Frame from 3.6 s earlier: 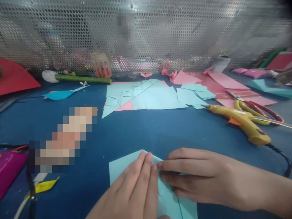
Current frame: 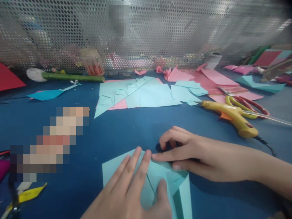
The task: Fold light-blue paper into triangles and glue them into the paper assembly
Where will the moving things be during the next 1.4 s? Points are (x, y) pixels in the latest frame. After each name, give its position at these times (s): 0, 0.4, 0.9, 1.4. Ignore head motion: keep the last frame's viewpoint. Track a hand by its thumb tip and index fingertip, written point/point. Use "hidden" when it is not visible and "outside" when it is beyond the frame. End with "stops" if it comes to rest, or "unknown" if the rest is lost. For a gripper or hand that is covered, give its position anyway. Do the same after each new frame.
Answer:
left hand: (138, 194)/(151, 159) (148, 178)/(144, 141) (135, 183)/(143, 149) (138, 183)/(145, 153)
right hand: (173, 160)/(149, 160) (171, 157)/(145, 157) (179, 168)/(170, 173) (179, 162)/(171, 170)

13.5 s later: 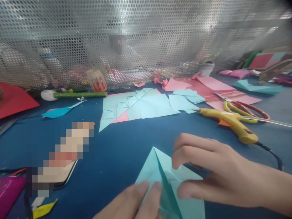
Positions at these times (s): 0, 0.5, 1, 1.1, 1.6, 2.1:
light-blue folded paper sheet: (167, 189) (153, 190) (162, 187) (162, 187) (161, 186) (163, 190)
right hand: (176, 195)/(178, 176) (176, 216)/(167, 181) (179, 172)/(150, 162) (174, 172)/(150, 165) (167, 174)/(150, 167) (169, 171)/(147, 164)

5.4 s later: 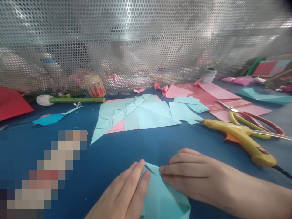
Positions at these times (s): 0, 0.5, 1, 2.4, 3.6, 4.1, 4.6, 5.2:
light-blue folded paper sheet: (161, 196) (161, 197) (161, 197) (159, 201) (159, 201) (159, 201) (157, 204) (155, 207)
right hand: (184, 191)/(164, 187) (185, 190)/(163, 187) (189, 193)/(165, 187) (178, 191)/(168, 192) (184, 180)/(180, 197) (173, 179)/(166, 166) (174, 199)/(160, 199) (178, 218)/outside

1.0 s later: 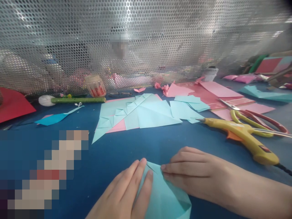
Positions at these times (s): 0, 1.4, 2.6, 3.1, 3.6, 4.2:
light-blue folded paper sheet: (162, 195) (160, 199) (160, 199) (160, 199) (158, 202) (156, 204)
left hand: (142, 199)/(152, 174) (151, 210)/(155, 167) (148, 209)/(153, 166) (149, 208)/(153, 167) (151, 211)/(149, 174) (154, 212)/(154, 178)
right hand: (190, 191)/(166, 185) (179, 189)/(169, 190) (185, 178)/(181, 195) (174, 177)/(167, 165) (175, 197)/(161, 197) (179, 216)/outside

